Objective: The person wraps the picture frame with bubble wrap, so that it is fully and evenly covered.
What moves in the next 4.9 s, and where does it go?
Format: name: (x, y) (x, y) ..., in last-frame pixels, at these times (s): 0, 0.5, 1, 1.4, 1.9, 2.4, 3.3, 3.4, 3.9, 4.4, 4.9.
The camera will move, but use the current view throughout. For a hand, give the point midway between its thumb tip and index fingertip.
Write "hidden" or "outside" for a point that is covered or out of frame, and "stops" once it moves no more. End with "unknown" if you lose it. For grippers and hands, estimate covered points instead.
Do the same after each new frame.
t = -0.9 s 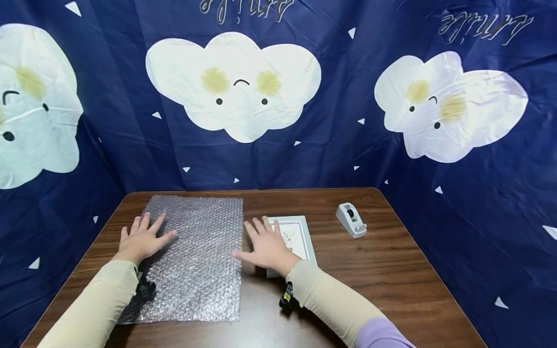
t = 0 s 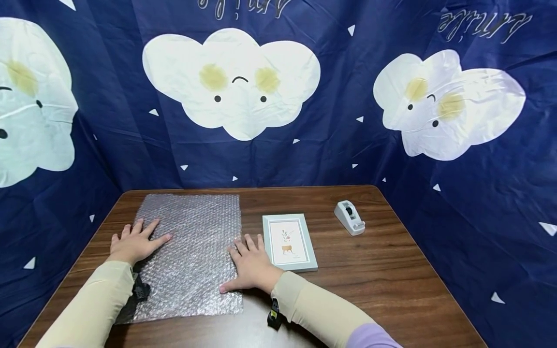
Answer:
left hand: (153, 228) (140, 235) (131, 245) (126, 252) (121, 260) (118, 268) (139, 258) (157, 250) (227, 236) (257, 249) (264, 254)
right hand: (216, 269) (227, 255) (231, 248) (233, 244) (237, 236) (240, 227) (248, 214) (253, 211) (280, 210) (299, 236) (299, 248)

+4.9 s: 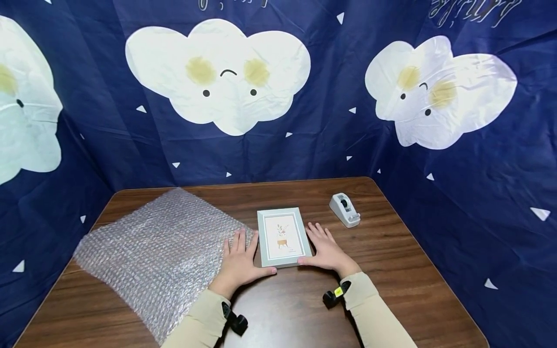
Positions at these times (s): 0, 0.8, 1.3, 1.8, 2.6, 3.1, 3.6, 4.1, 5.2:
bubble wrap sheet: (167, 250) (167, 250) (167, 250) (167, 250) (167, 250) (167, 250) (167, 250) (167, 250) (169, 284)
light blue picture frame: (283, 236) (283, 235) (283, 234) (280, 228) (256, 217) (232, 213) (200, 217) (175, 225) (170, 239)

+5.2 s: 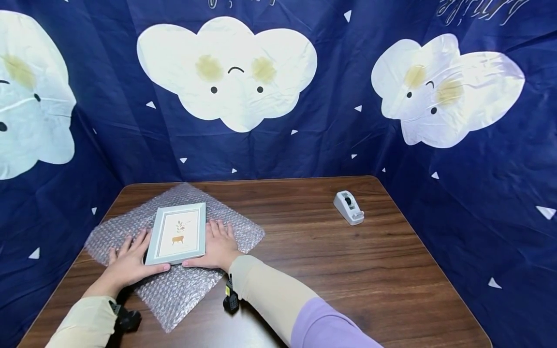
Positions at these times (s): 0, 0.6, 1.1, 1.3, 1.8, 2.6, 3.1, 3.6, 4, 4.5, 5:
bubble wrap sheet: (177, 275) (190, 275) (224, 274) (240, 274) (272, 275) stops
light blue picture frame: (178, 232) (192, 232) (225, 230) (239, 230) (269, 230) (264, 227) (263, 226) (265, 227) stops
left hand: (151, 246) (166, 247) (200, 245) (214, 245) (246, 246) (241, 241) (239, 241) (239, 243) (240, 244) (237, 236) (237, 223)
right hand: (187, 242) (201, 240) (233, 239) (247, 239) (277, 240) (272, 237) (271, 237) (271, 237) (273, 238) (282, 243) (295, 272)

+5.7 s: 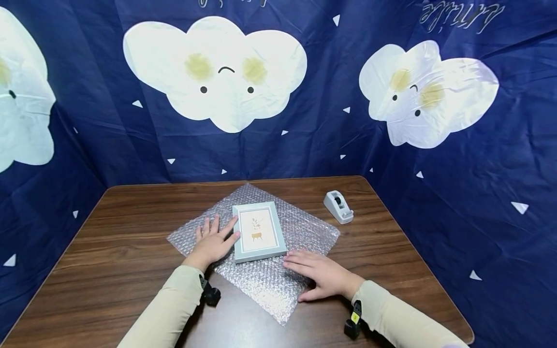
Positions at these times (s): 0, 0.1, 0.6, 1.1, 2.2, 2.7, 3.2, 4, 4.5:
bubble wrap sheet: (265, 273) (264, 272) (260, 272) (262, 271) (256, 266) (259, 254) (260, 247) stops
right hand: (284, 284) (282, 286) (269, 302) (272, 305) (264, 255) (260, 231) (259, 218) (256, 216) (255, 222)

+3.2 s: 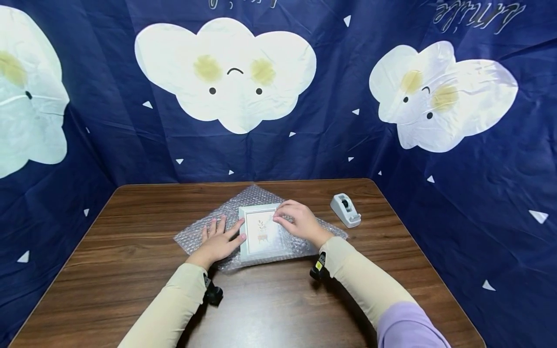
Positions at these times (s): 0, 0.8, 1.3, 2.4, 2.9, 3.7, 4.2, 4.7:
right hand: (266, 220) (262, 218) (261, 223) (261, 211) (262, 213) (268, 202) (269, 198) (261, 192)

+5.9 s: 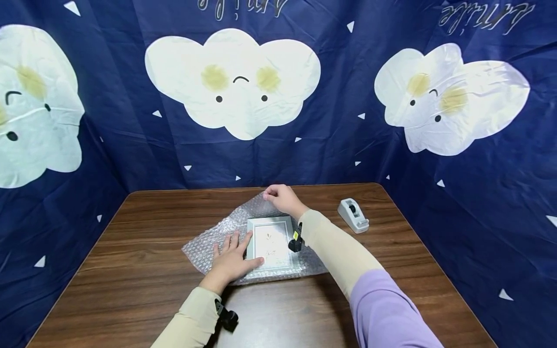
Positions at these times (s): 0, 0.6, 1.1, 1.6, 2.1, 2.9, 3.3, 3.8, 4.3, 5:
right hand: (255, 198) (256, 208) (258, 223) (258, 236) (259, 242) (260, 244) (262, 244) (279, 232) (347, 235) (342, 236)

